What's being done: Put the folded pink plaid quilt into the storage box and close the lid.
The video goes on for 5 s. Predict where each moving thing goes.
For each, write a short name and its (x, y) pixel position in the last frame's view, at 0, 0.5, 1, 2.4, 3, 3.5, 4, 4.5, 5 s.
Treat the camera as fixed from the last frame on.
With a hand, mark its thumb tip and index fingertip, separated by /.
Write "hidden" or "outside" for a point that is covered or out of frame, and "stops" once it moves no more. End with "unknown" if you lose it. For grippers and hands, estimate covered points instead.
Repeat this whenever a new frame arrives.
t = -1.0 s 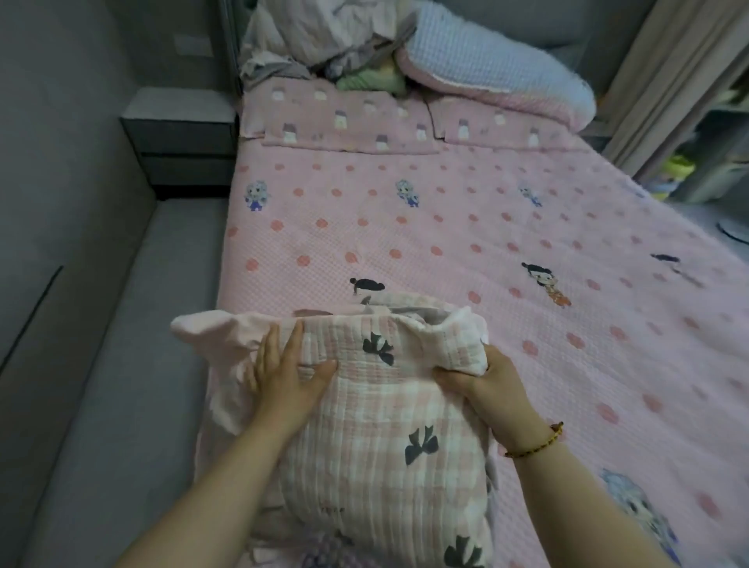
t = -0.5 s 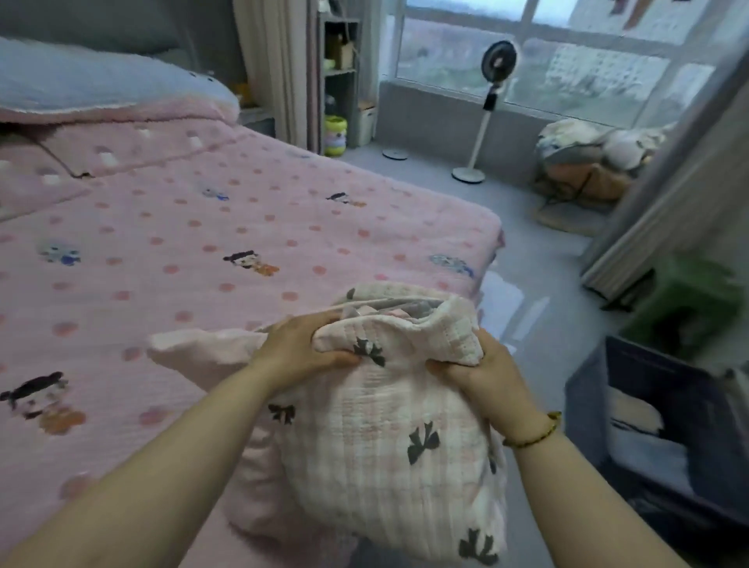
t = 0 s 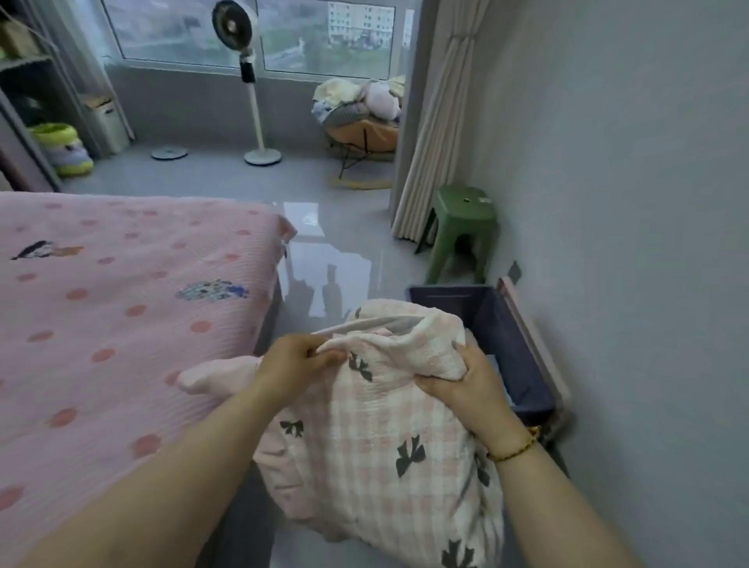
pink plaid quilt bundle: (380, 433) (459, 291) (496, 283) (470, 354) (471, 352) (473, 346) stops
pink storage box lid: (536, 351) (536, 351) (536, 351) (536, 351) (536, 351) (537, 338) (537, 335) (517, 324) (486, 338)
left hand: (344, 354)/(335, 372) (444, 274)/(444, 276) (475, 290)/(467, 273) (485, 367)/(493, 350) (485, 364)/(493, 348) (485, 351)/(491, 344) (504, 319)/(504, 325) (518, 303)/(513, 305) (455, 320)/(454, 317)
right hand: (403, 374)/(411, 337) (479, 291)/(498, 285) (515, 286)/(522, 290) (489, 368)/(504, 366) (518, 345)/(525, 339) (554, 371)/(565, 368) (564, 363)/(571, 357) (512, 342)/(523, 346) (517, 385)/(542, 396)

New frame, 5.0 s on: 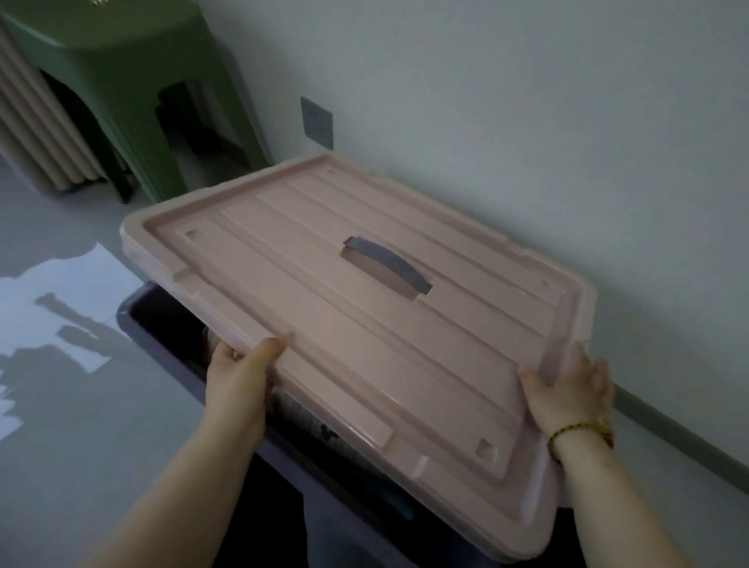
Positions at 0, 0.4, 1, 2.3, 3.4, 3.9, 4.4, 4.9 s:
left hand: (279, 337)/(272, 333) (272, 364)/(248, 365) (267, 352)/(241, 352) (406, 362)/(381, 308) (176, 252)/(167, 232) (192, 210)/(219, 241) (210, 207)/(210, 195) (201, 205)/(206, 190)
right hand: (513, 363)/(558, 340) (526, 389)/(566, 361) (517, 381)/(556, 350) (511, 390)/(536, 396) (219, 240)/(233, 210) (206, 225)/(228, 195) (200, 226)/(225, 202) (202, 226)/(225, 204)

